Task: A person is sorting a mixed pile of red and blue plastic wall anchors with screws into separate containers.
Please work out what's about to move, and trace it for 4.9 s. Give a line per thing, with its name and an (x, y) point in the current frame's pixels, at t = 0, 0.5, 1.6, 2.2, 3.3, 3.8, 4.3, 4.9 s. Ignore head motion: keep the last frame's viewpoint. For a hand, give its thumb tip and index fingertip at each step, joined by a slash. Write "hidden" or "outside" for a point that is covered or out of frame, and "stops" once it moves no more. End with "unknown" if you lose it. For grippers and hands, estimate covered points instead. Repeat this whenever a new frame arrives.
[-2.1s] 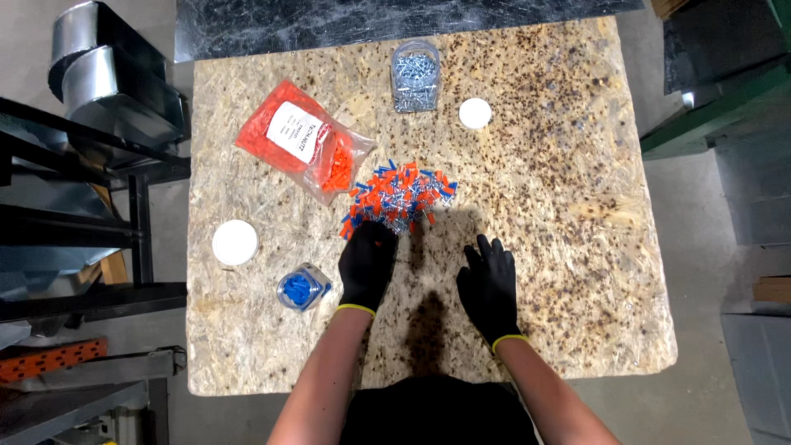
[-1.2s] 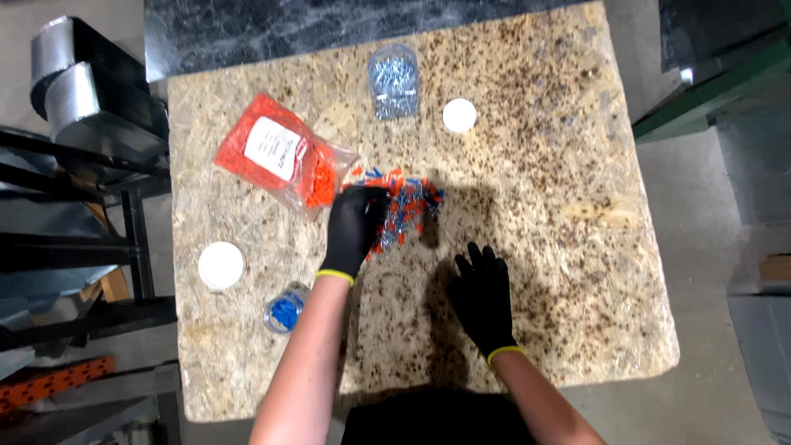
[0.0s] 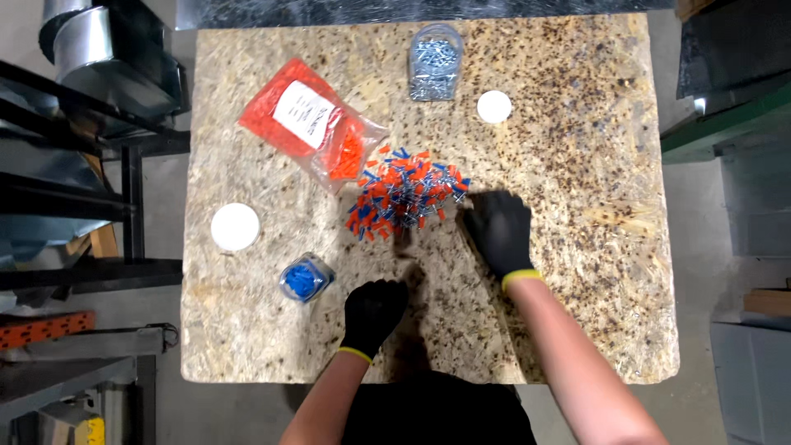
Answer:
left hand: (408, 291)/(394, 297) (405, 287)/(391, 302) (403, 286)/(389, 300) (405, 286)/(393, 291) (402, 290)/(390, 300) (406, 290)/(390, 300) (403, 292)/(390, 291) (394, 302)/(385, 301)
right hand: (462, 214)/(474, 204) (443, 196)/(450, 189) (475, 199)/(475, 192) (451, 188)/(465, 185) (366, 169)/(384, 163) (463, 187)/(467, 180) (472, 192)/(479, 191) (313, 282)/(317, 265)

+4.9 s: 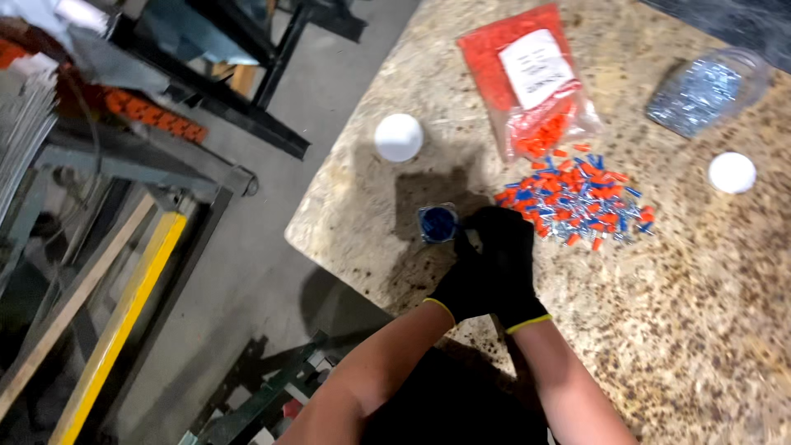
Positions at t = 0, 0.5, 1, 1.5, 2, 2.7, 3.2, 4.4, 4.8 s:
left hand: (493, 294)/(482, 287) (518, 289)/(496, 289) (517, 291)/(490, 295) (513, 290)/(491, 290) (506, 294)/(491, 285) (513, 289)/(505, 279) (511, 295)/(500, 288) (513, 279)/(494, 292) (520, 282)/(503, 289)
right hand: (457, 237)/(468, 224) (602, 255)/(614, 252) (628, 234)/(648, 225) (640, 229)/(653, 226) (651, 218)/(655, 217) (447, 225)/(454, 203) (631, 250)/(651, 250) (759, 125)/(746, 151) (776, 144)/(777, 135)

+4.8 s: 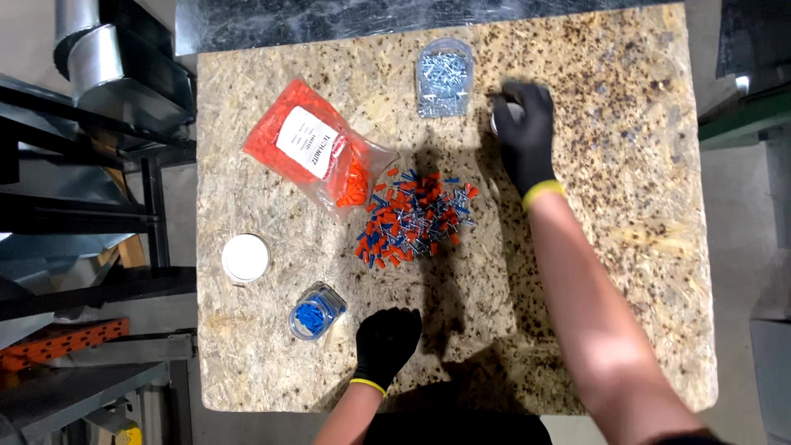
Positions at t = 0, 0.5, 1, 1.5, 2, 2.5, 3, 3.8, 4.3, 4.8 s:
silver screw: hidden hidden (508, 227) (463, 100) hidden hidden hidden hidden hidden hidden
left hand: (416, 314)/(409, 328) (419, 316)/(405, 329) (421, 319)/(405, 330) (416, 314)/(404, 344) (418, 321)/(410, 324) (420, 323)/(403, 335) stops
right hand: (497, 104)/(496, 94) (488, 204)/(497, 200) (510, 233)/(507, 216) (464, 80)/(472, 82) (500, 141)/(502, 143) (467, 233)/(477, 220) (467, 234)/(473, 239) (488, 205)/(487, 192) (457, 55)/(461, 48) (479, 229)/(484, 212)

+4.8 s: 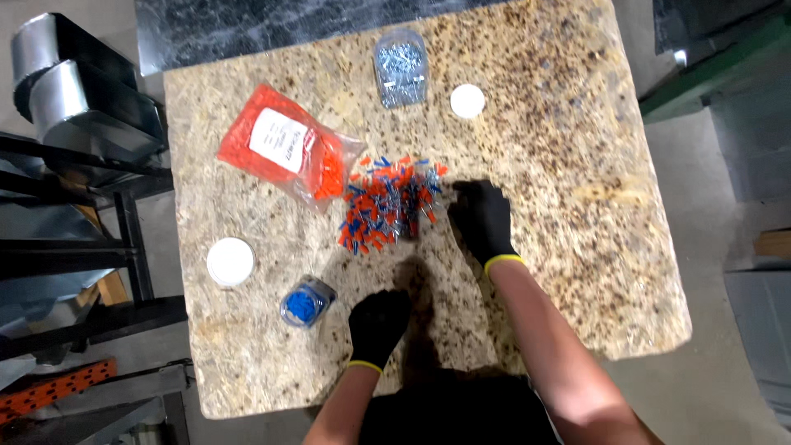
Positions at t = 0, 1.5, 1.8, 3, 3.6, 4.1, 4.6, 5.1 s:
right hand: (452, 206)/(455, 191) (406, 54)/(412, 66) (447, 189)/(459, 194) (462, 217)/(455, 216) (444, 94)/(447, 102) (427, 69)/(421, 66) (432, 229)/(442, 220) (430, 226)/(430, 219)

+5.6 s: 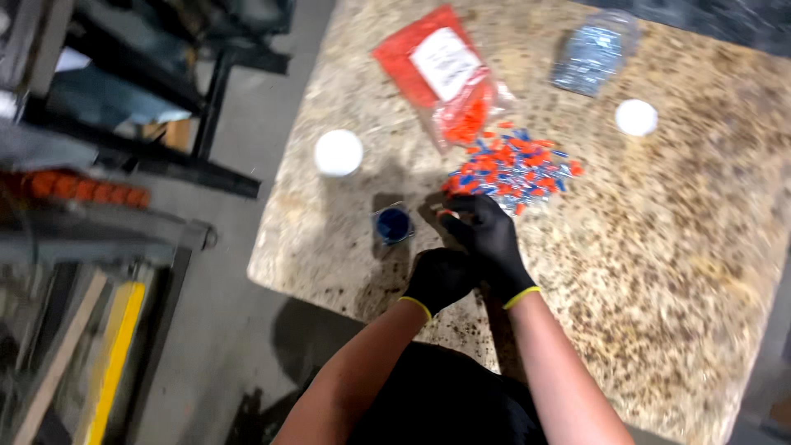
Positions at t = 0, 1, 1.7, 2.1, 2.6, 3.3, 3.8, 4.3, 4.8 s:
orange-red plastic anchor: (519, 209) (519, 209) (519, 205) (556, 199) (517, 136) hidden hidden hidden hidden
silver screw: hidden hidden hidden hidden hidden hidden hidden (566, 242) (507, 221)
left hand: (473, 270)/(457, 275) (485, 267)/(466, 275) (488, 268)/(470, 273) (490, 267)/(470, 272) (487, 266)/(470, 269) (484, 270)/(466, 273) (480, 271)/(470, 265) (485, 266)/(467, 277) (480, 268)/(463, 274)
right hand: (447, 215)/(453, 203) (491, 132)/(493, 123) (510, 210)/(519, 203) (548, 203)/(557, 206) (512, 139)/(517, 137) (556, 206)/(555, 209) (511, 211)/(519, 216) (570, 248)/(567, 247) (507, 219)/(509, 220)

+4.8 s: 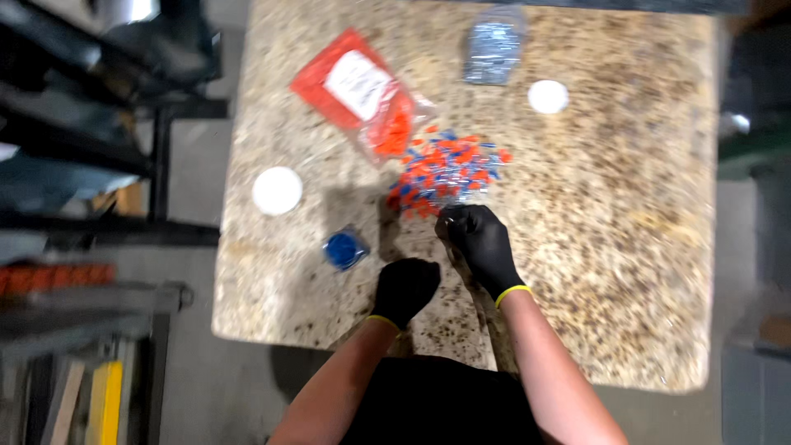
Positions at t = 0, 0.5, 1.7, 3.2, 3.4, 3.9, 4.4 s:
right hand: (448, 220)/(451, 221) (492, 94)/(494, 94) (493, 186)/(498, 186) (407, 210)/(414, 194) (410, 211)/(409, 198) (407, 207)/(414, 203) (428, 165)/(437, 178)

